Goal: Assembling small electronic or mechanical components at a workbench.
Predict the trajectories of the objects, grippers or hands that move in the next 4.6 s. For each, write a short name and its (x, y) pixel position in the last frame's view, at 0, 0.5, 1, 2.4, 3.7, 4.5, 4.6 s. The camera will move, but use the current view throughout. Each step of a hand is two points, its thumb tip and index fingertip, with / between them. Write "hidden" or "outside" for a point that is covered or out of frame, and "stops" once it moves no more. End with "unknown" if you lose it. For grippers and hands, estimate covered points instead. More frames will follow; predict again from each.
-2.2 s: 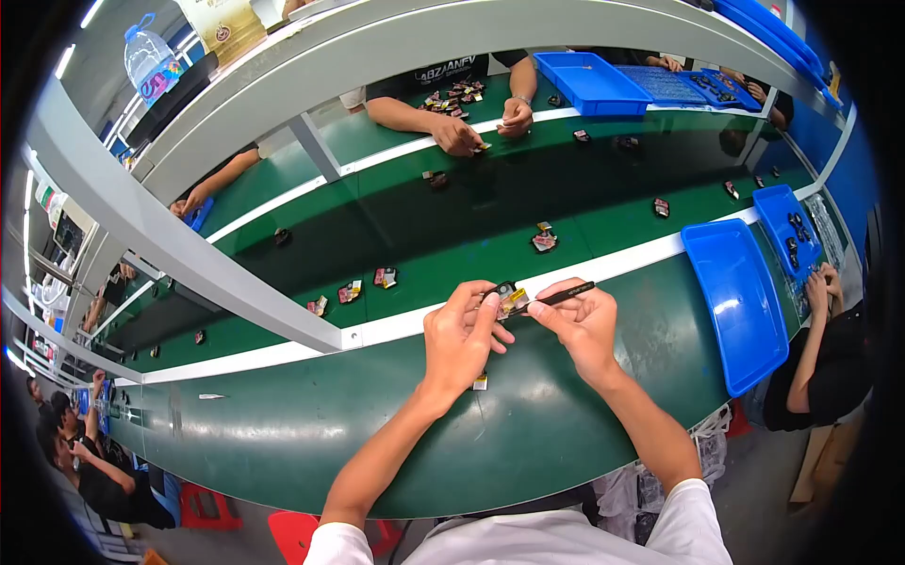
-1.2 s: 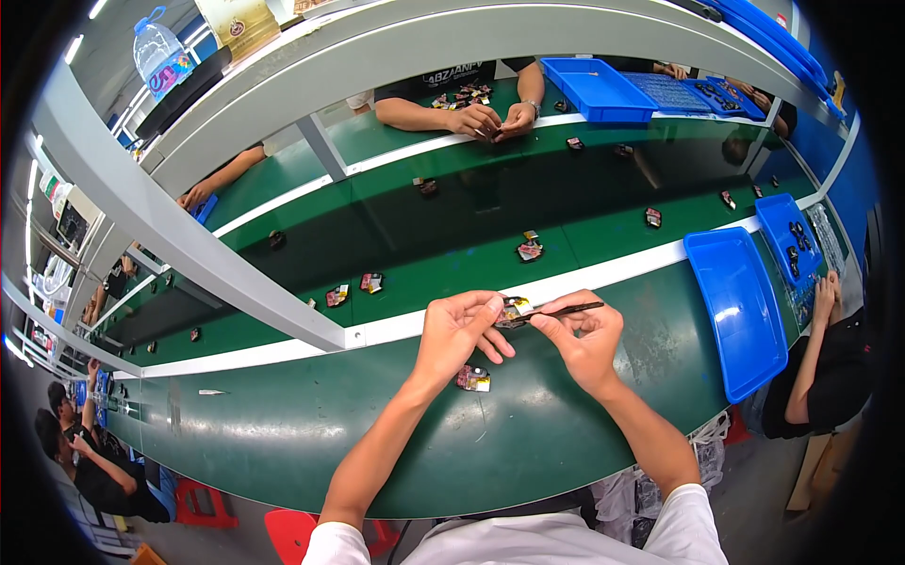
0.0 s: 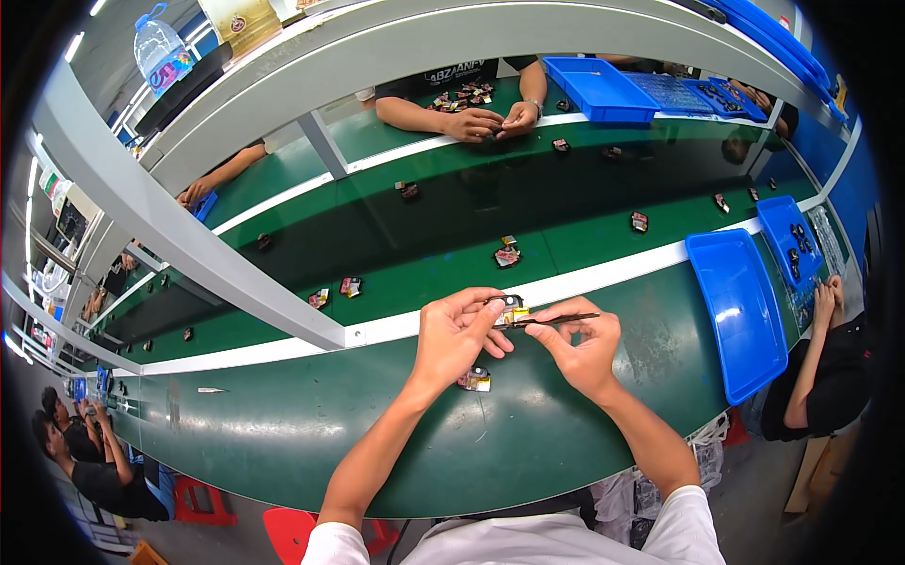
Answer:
black tweezers: (557, 319) (559, 329) (594, 279) (606, 278) (600, 275) stops
small black electronic module with battery: (511, 311) (514, 312) (334, 286) stops
small black electronic module with battery: (351, 287) (351, 287) (351, 287) (545, 276) (556, 282) stops
left hand: (500, 302)/(504, 297) (508, 300)/(511, 299) (385, 244)/(376, 247) (530, 267)/(534, 262) (547, 279)/(551, 273) (548, 284)/(551, 269) (546, 282)/(546, 265)
right hand: (533, 326)/(540, 320) (535, 328)/(543, 328) (579, 282)/(586, 275) (588, 285)/(594, 274) (584, 283)/(587, 275) (582, 281)/(582, 279) (581, 282)/(581, 279)

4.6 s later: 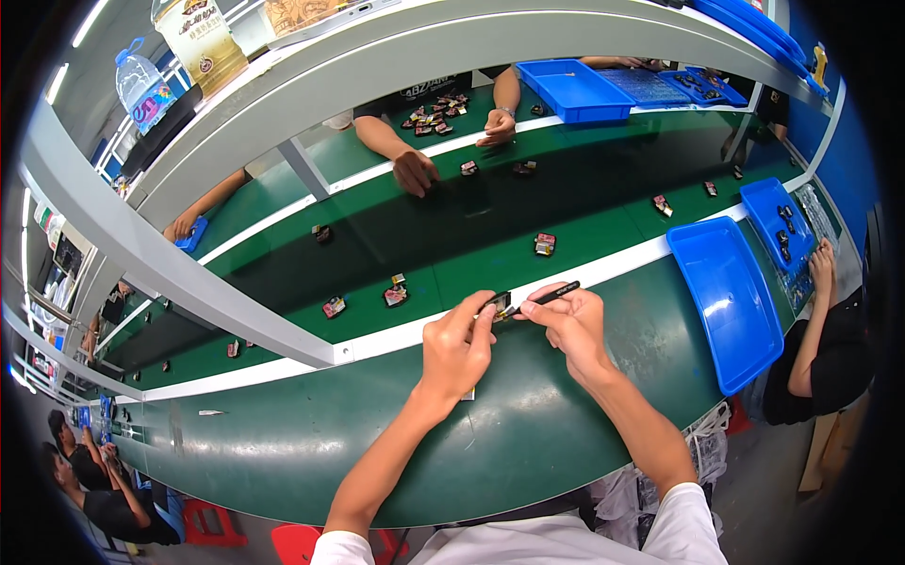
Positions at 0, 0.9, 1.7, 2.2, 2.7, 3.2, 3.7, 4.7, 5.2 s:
black tweezers: (546, 297) (546, 308) (541, 314) (535, 332) (525, 334) (534, 309) stops
small black electronic module with battery: (499, 305) (493, 312) (484, 311) (481, 320) (464, 325) (335, 307) stops
small black electronic module with battery: (394, 294) (394, 294) (394, 294) (394, 294) (394, 294) hidden hidden (470, 317) (477, 321)
left hand: (490, 308)/(489, 292) (486, 301)/(495, 295) (478, 301)/(488, 297) (495, 315)/(492, 307) (477, 311)/(478, 305) (346, 305)/(338, 294) (344, 299)/(338, 292) (469, 310)/(473, 312) (477, 313)/(476, 311)
right hand: (528, 305)/(529, 303) (523, 317)/(531, 308) (517, 321)/(524, 314) (512, 333)/(518, 331) (509, 331)/(512, 329) (516, 315)/(521, 307) (519, 313)/(526, 302) (514, 321)/(521, 313) (515, 318)/(523, 311)

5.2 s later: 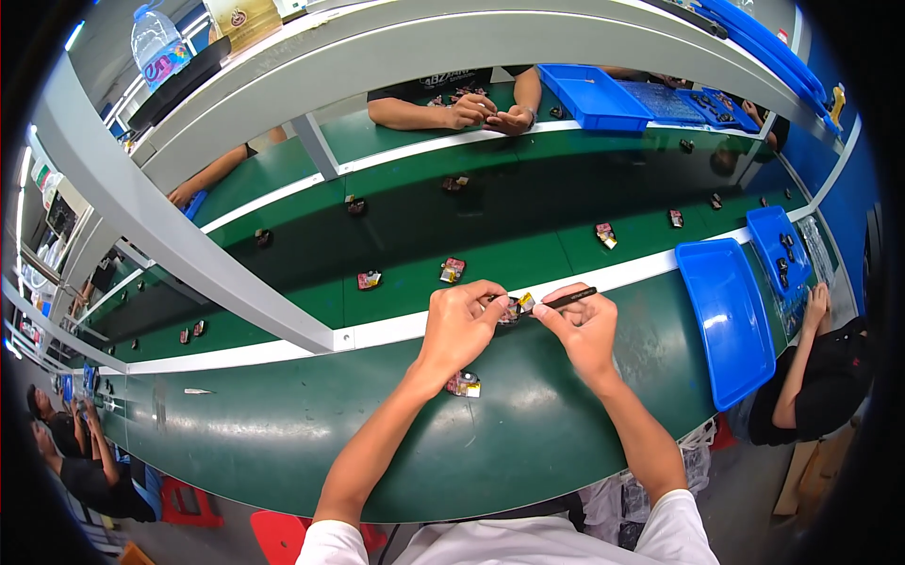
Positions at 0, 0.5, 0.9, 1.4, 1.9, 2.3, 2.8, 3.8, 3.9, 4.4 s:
black tweezers: (560, 301) (568, 294) (568, 297) (568, 305) (574, 311) (578, 304) (574, 319) (571, 304) stops
small black electronic module with battery: (511, 308) (517, 301) (527, 299) (530, 301) (537, 299) (546, 295) (553, 297) (495, 273) stops
small black electronic module with battery: (451, 268) (451, 268) (451, 268) (451, 268) (451, 268) (451, 268) (451, 268) hidden hidden (386, 292)
left hand: (501, 299)/(498, 297) (506, 296)/(505, 291) (507, 291)/(512, 287) (508, 288)/(516, 287) (514, 286)/(520, 283) (521, 291)/(523, 285) (524, 293)/(525, 285) (416, 253)/(406, 243) (405, 260)/(402, 250) (368, 277)/(375, 271)
right hand: (538, 307)/(546, 301) (550, 302)/(555, 294) (547, 304)/(553, 293) (543, 311)/(552, 305) (549, 313)/(556, 307) (555, 309)/(562, 302) (552, 320)/(559, 315) (557, 305)/(563, 297) stops

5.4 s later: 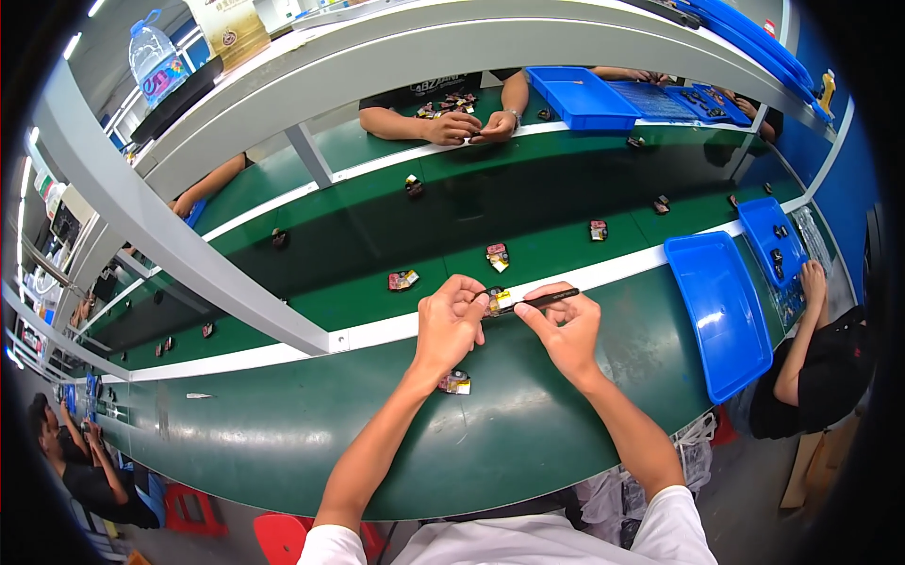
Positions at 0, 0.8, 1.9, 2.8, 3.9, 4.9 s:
black tweezers: (542, 299) (543, 295) (560, 291) (573, 293) (572, 295) (591, 292)
small black electronic module with battery: (496, 299) (503, 299) (519, 299) (535, 289) (544, 294) (554, 278)
left hand: (484, 298)/(482, 296) (491, 299)/(489, 296) (503, 295)/(507, 296) (515, 287)/(519, 286) (525, 291)/(527, 292) (526, 276)/(532, 278)
right hand: (520, 306)/(528, 299) (524, 301)/(531, 295) (538, 299)/(544, 291) (549, 300)/(558, 292) (552, 303)/(558, 297) (567, 298)/(573, 289)

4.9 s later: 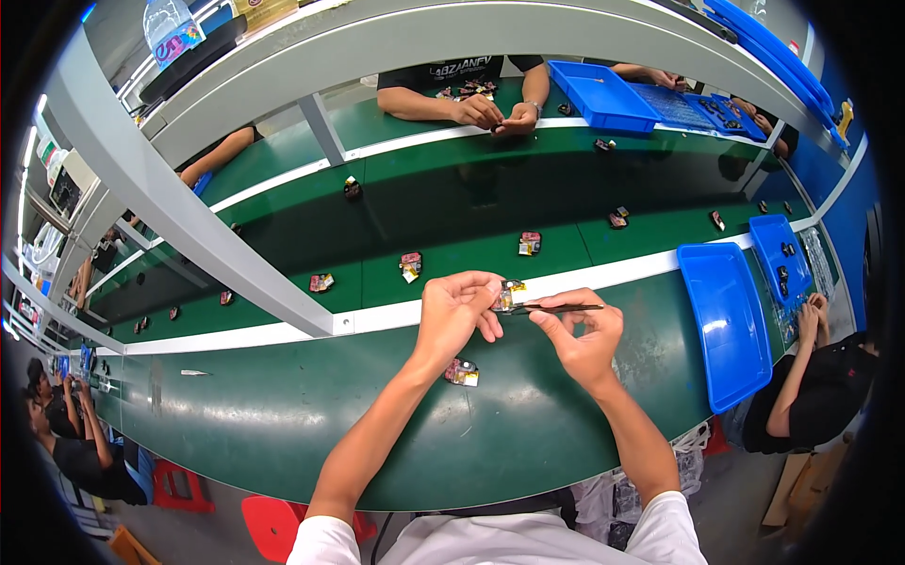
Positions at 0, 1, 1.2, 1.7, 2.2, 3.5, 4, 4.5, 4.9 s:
black tweezers: (563, 308) (566, 309) (564, 309) (567, 307) (589, 307) (600, 300) (595, 293) (598, 283) (607, 287)
small black electronic module with battery: (508, 297) (525, 299) (525, 298) (525, 295) (534, 290) (539, 284) (546, 289) (549, 296) (538, 287)
left hand: (496, 283)/(504, 285) (516, 292)/(514, 289) (520, 293)/(516, 290) (521, 286)/(521, 286) (522, 282)/(523, 274) (525, 274)/(528, 268) (533, 282)/(534, 275) (537, 284)/(543, 283) (527, 271)/(534, 275)
right hand: (537, 311)/(544, 303) (542, 314)/(549, 309) (541, 314)/(547, 310) (546, 310)/(554, 306) (563, 310)/(575, 301) (573, 302)/(586, 295) (569, 297)/(578, 289) (578, 288)/(583, 283) (586, 292)/(595, 283)

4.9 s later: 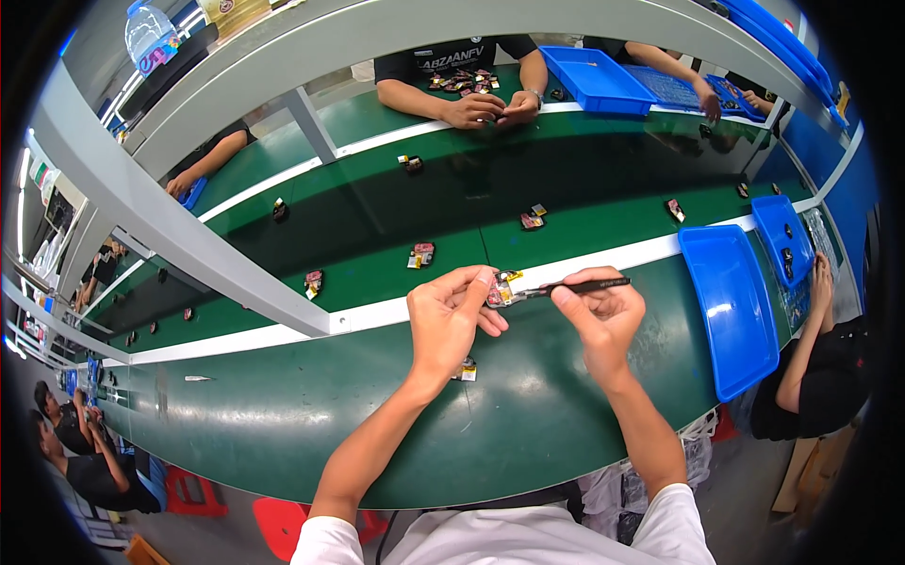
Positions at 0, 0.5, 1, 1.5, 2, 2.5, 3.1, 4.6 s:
small black electronic module with battery: (502, 288) (511, 288) (512, 289) (517, 295) (518, 287) (522, 287) (510, 289) (504, 240)
left hand: (487, 271)/(499, 275) (498, 272)/(506, 273) (500, 273)/(508, 274) (502, 273)/(513, 291) (503, 273)/(512, 275) (508, 277)/(513, 272) (499, 273)/(509, 277) (500, 237)/(499, 236)
right hand: (556, 293)/(566, 282) (548, 299)/(557, 292) (547, 296)/(557, 287) (554, 292)/(560, 283) (552, 293)/(555, 284) (552, 291)/(555, 283) (546, 296)/(554, 285) (568, 273)/(577, 263)

